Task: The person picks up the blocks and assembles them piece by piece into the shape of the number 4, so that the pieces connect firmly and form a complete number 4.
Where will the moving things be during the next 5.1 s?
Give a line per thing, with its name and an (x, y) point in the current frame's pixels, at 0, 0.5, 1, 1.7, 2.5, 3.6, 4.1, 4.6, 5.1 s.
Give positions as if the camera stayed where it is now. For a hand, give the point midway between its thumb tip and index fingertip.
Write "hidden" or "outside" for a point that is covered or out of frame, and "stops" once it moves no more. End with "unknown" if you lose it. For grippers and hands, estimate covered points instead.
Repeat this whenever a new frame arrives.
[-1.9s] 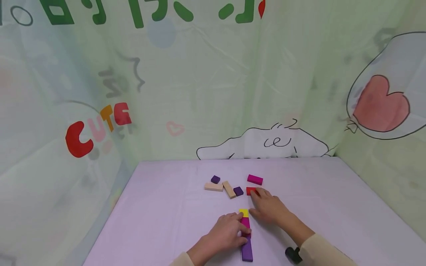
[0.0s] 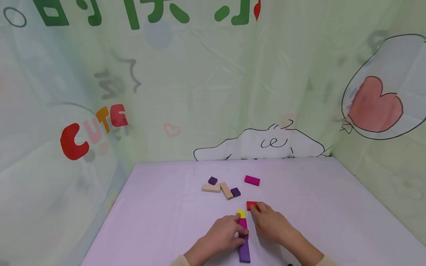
red rectangular block: (254, 205) (254, 209) (254, 213) stops
right hand: (263, 217) (263, 221) (262, 224) (262, 226) (261, 227) (253, 235) stops

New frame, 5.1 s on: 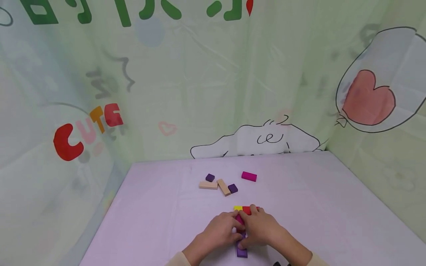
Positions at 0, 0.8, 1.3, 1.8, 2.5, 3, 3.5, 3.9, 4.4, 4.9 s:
magenta rectangular block: (249, 177) (249, 177) (249, 177) (249, 177) (248, 179) (237, 178) (225, 183) (216, 199) (218, 207) (222, 209)
left hand: (255, 234) (245, 221) (234, 191) (245, 180) (253, 180) (242, 181) (230, 185) (221, 200) (222, 207) (227, 209)

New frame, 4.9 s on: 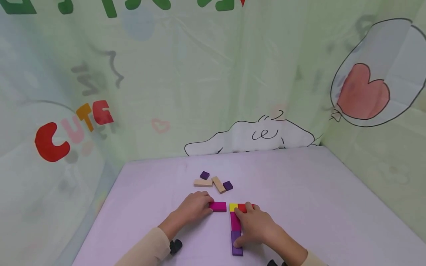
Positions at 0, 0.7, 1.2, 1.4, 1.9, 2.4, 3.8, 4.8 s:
magenta rectangular block: (218, 207) (221, 208) (221, 209) (221, 208) (221, 209) (221, 209) (227, 207) (227, 207)
left hand: (223, 207) (226, 208) (226, 208) (226, 209) (226, 209) (226, 210) (234, 213) (243, 222)

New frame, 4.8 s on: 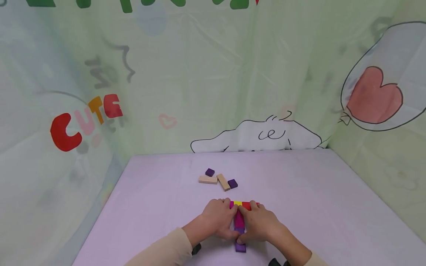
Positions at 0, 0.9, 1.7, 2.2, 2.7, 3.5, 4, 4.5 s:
natural wood rectangular block: (224, 182) (224, 182) (224, 182) (224, 182) (224, 182) (228, 183) (235, 187) (236, 189)
small dark purple square block: (232, 183) (232, 183) (232, 183) (238, 178) (238, 178) (241, 181) (248, 187) (249, 191)
right hand: (248, 225) (247, 222) (241, 190) (248, 188) (244, 187) (245, 192) (249, 196) (250, 200)

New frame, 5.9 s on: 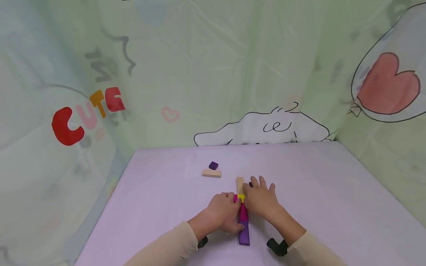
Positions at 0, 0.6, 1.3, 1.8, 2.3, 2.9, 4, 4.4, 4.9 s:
right hand: (255, 192) (263, 187) (262, 186) (261, 186) (260, 187) (248, 209) stops

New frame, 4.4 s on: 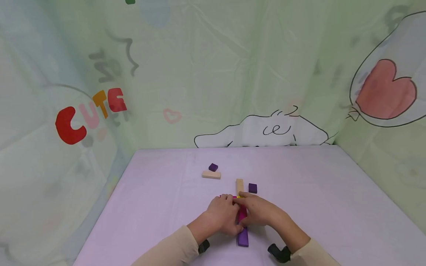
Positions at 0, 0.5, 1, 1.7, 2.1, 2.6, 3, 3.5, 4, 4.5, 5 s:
small dark purple square block: (252, 188) (252, 188) (252, 188) (252, 188) (252, 188) (249, 187) (244, 180) (217, 184) (212, 194) (213, 198) (214, 198)
left hand: (249, 217) (250, 217) (246, 213) (239, 179) (261, 188) (257, 190) (252, 181) (225, 185) (219, 195) (220, 198) (224, 198)

